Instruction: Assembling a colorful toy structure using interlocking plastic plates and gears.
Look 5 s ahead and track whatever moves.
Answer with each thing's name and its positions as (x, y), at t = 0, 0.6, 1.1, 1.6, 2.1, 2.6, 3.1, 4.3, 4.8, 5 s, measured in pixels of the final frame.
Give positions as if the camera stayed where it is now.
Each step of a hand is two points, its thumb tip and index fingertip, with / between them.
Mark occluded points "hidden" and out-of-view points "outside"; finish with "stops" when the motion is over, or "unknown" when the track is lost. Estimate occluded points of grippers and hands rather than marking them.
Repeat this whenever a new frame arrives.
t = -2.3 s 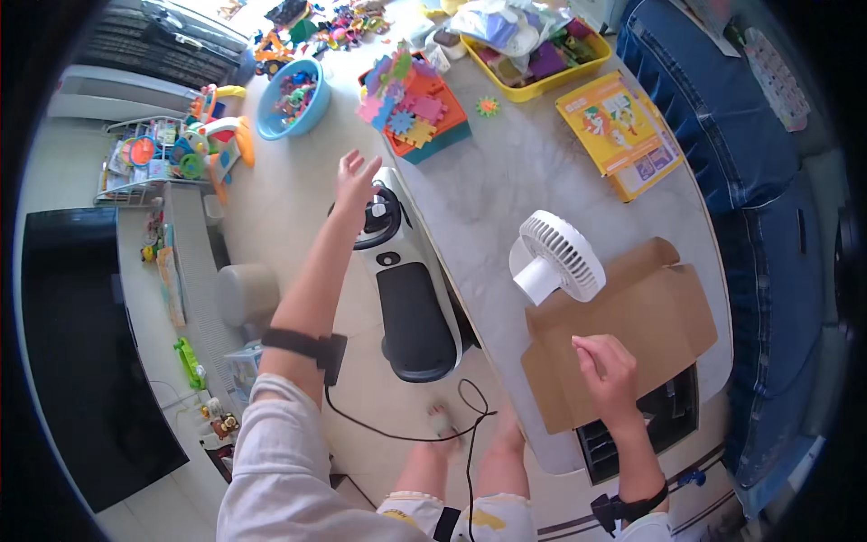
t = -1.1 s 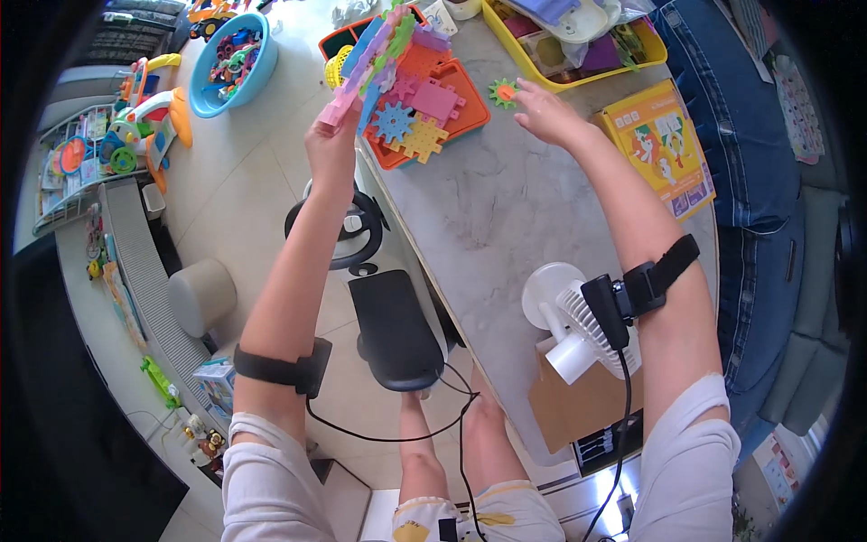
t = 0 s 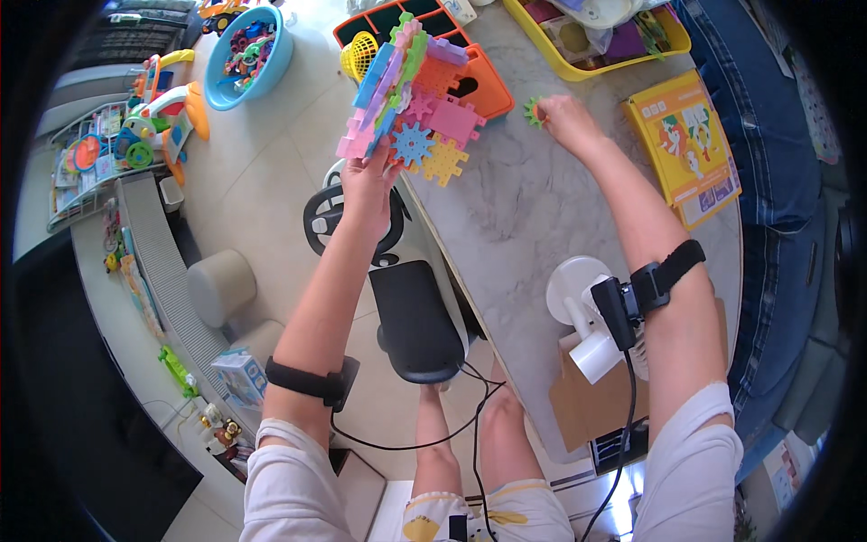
colorful interlocking plate-and-gear structure: (408, 107) (403, 133) (437, 319) (512, 502) (553, 528) (596, 539) outside outside (594, 523) outside
green gear with orange crank: (535, 112) (564, 137) (633, 526) outside (625, 541) (640, 540) outside outside outside outside
left hand: (385, 135)/(383, 134) (375, 167)/(378, 162) (399, 343)/(415, 330) (471, 498)/(480, 486) (524, 528)/(529, 519) outside/(574, 536) (570, 537)/(575, 527) (565, 534)/(571, 525) stops
right hand: (549, 116)/(543, 114) (577, 133)/(570, 130) (676, 465)/(649, 456) outside (652, 506)/(631, 509) (637, 513)/(627, 505) (646, 535)/(656, 524) (636, 537)/(646, 529) outside outside

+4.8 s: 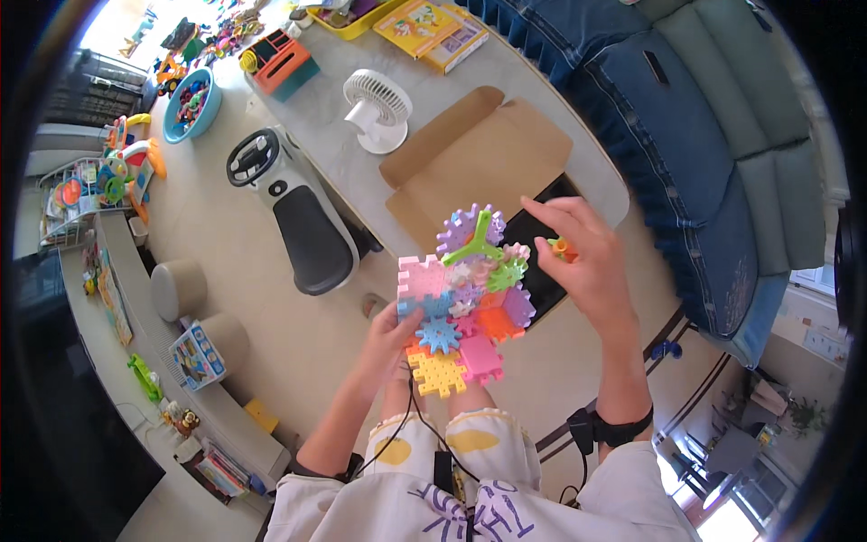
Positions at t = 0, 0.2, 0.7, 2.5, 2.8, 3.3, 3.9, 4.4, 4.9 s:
green gear with orange crank: (561, 249) (534, 251) (523, 261) (554, 304) (545, 308) (535, 316) (510, 311) (487, 306) (459, 301)
right hand: (547, 245)/(534, 205) (524, 260)/(489, 221) (516, 257)/(501, 221) (575, 282)/(554, 270) (547, 299)/(549, 276) (535, 310)/(541, 284) (510, 319)/(518, 287) (496, 316)/(503, 299) (472, 324)/(473, 304)

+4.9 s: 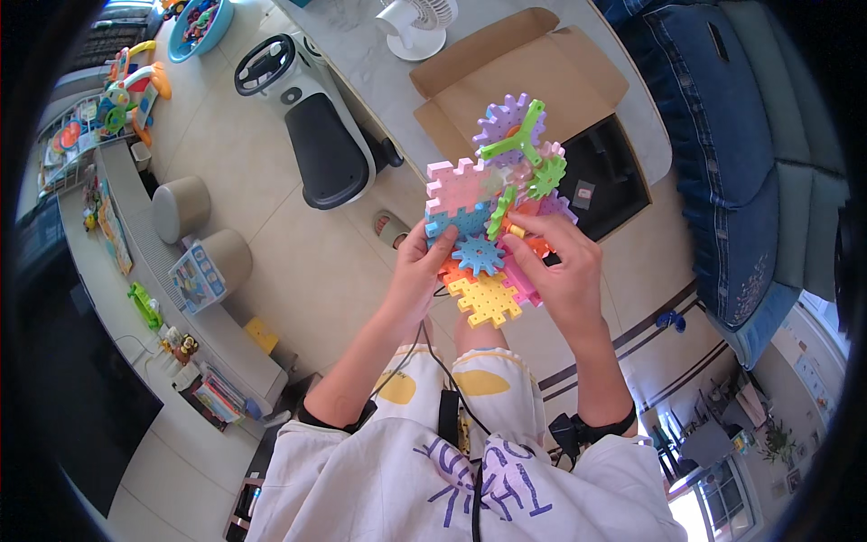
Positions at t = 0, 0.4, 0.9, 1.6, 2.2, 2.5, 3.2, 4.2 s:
green gear with orange crank: (503, 213) (491, 214) (485, 215) (482, 222) (518, 223) (544, 215) (534, 209) (527, 218)
right hand: (514, 242)/(519, 218) (502, 251)/(504, 225) (504, 253)/(511, 234) (499, 254)/(508, 242) (533, 246)/(541, 232) (555, 240)/(564, 228) (545, 237)/(551, 224) (529, 242)/(536, 227)

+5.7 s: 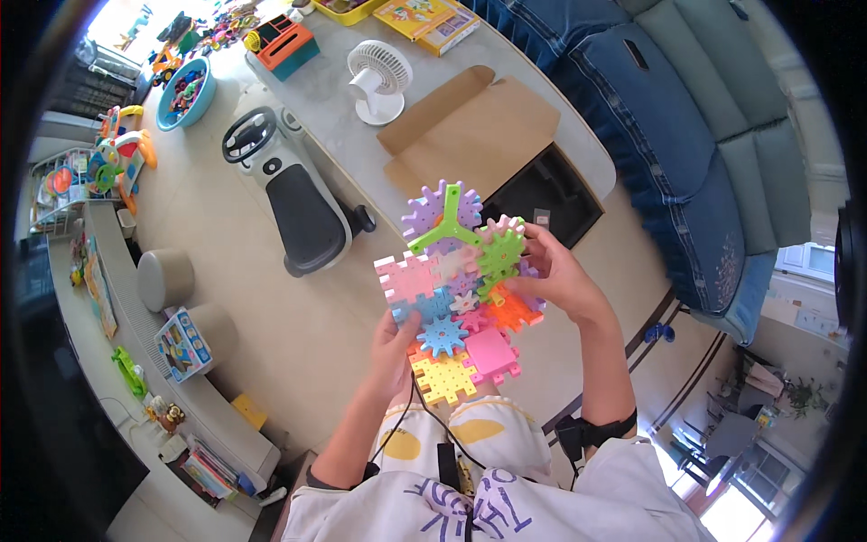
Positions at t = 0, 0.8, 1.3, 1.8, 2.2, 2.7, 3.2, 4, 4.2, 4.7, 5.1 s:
colorful interlocking plate-and-gear structure: (458, 293) (497, 312) (637, 322) (631, 312) (615, 289) (622, 294) (628, 294) (641, 295) (643, 292) (588, 274) (562, 263)
green gear with orange crank: (493, 286) (531, 317) (661, 328) (656, 311) (661, 291) (661, 294) (670, 319) (653, 321) (663, 326) (564, 289) (542, 294)
left hand: (415, 314)/(421, 302) (449, 330)/(455, 309) (604, 335)/(604, 320) (598, 335)/(596, 320) (584, 317)/(582, 303) (592, 320)/(589, 305) (598, 319)/(597, 304) (608, 320)/(608, 300) (608, 317)/(609, 297) (555, 314)/(549, 290) (550, 317)/(539, 294)
right hand: (506, 284)/(511, 226) (539, 306)/(552, 257) (669, 323)/(677, 278) (676, 302)/(679, 260) (676, 317)/(682, 300) (666, 316)/(668, 304) (677, 338)/(682, 327) (656, 341)/(662, 325) (670, 343)/(676, 323) (739, 301)/(747, 279) (760, 236)/(768, 210)

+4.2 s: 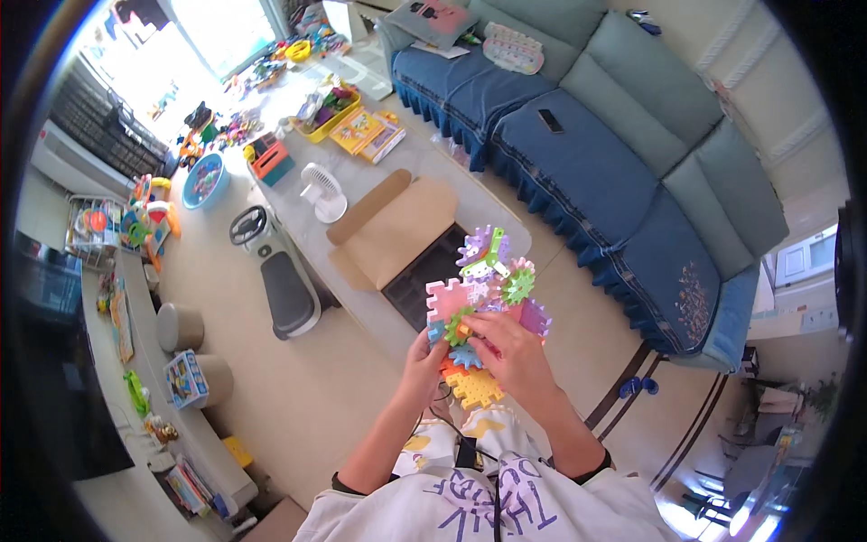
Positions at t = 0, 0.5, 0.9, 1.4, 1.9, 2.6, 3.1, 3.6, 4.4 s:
colorful interlocking plate-and-gear structure: (484, 316) (431, 307) (406, 300) (437, 311) (473, 280) (508, 268) stops
green gear with orange crank: (459, 325) (410, 319) (390, 322) (425, 335) (460, 296) (502, 274) stops
left hand: (446, 336)/(451, 323) (401, 336)/(402, 321) (395, 337)/(391, 323) (430, 345)/(425, 336) (455, 312)/(451, 302) (482, 293)/(484, 285) (480, 292)/(484, 285) (477, 293)/(483, 286) (470, 294)/(480, 286)
right hand: (477, 342)/(472, 321) (580, 298)/(582, 274) (619, 234)/(620, 206) (572, 236)/(564, 214) (538, 242)/(528, 224) (516, 277)/(510, 267) (514, 279)/(510, 268) (513, 282)/(508, 270) (515, 291)/(504, 269)

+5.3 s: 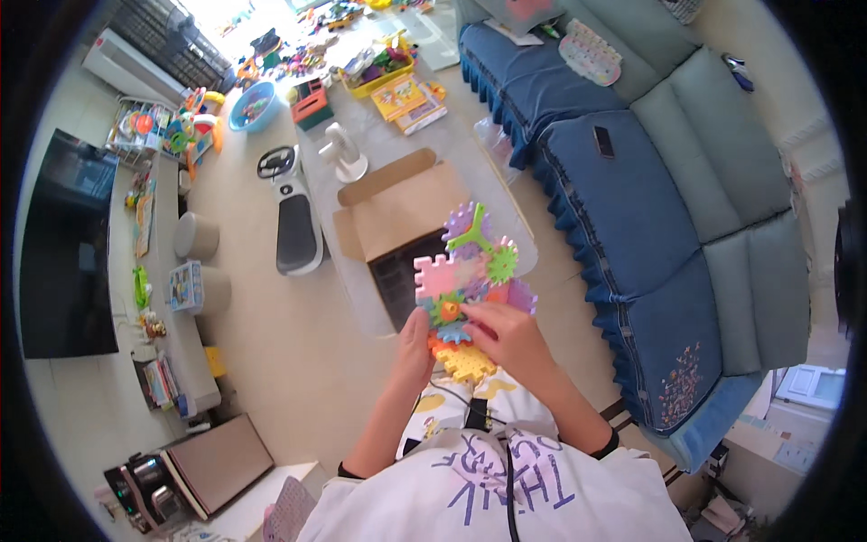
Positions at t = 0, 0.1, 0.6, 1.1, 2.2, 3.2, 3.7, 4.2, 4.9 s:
right hand: (471, 330)/(468, 308) (471, 329)/(467, 306) (458, 323)/(455, 304) (465, 311)/(465, 300) (463, 309)/(460, 291) (457, 311)/(457, 298) (460, 301)/(465, 298) (460, 314)/(457, 301) (469, 314)/(469, 298)

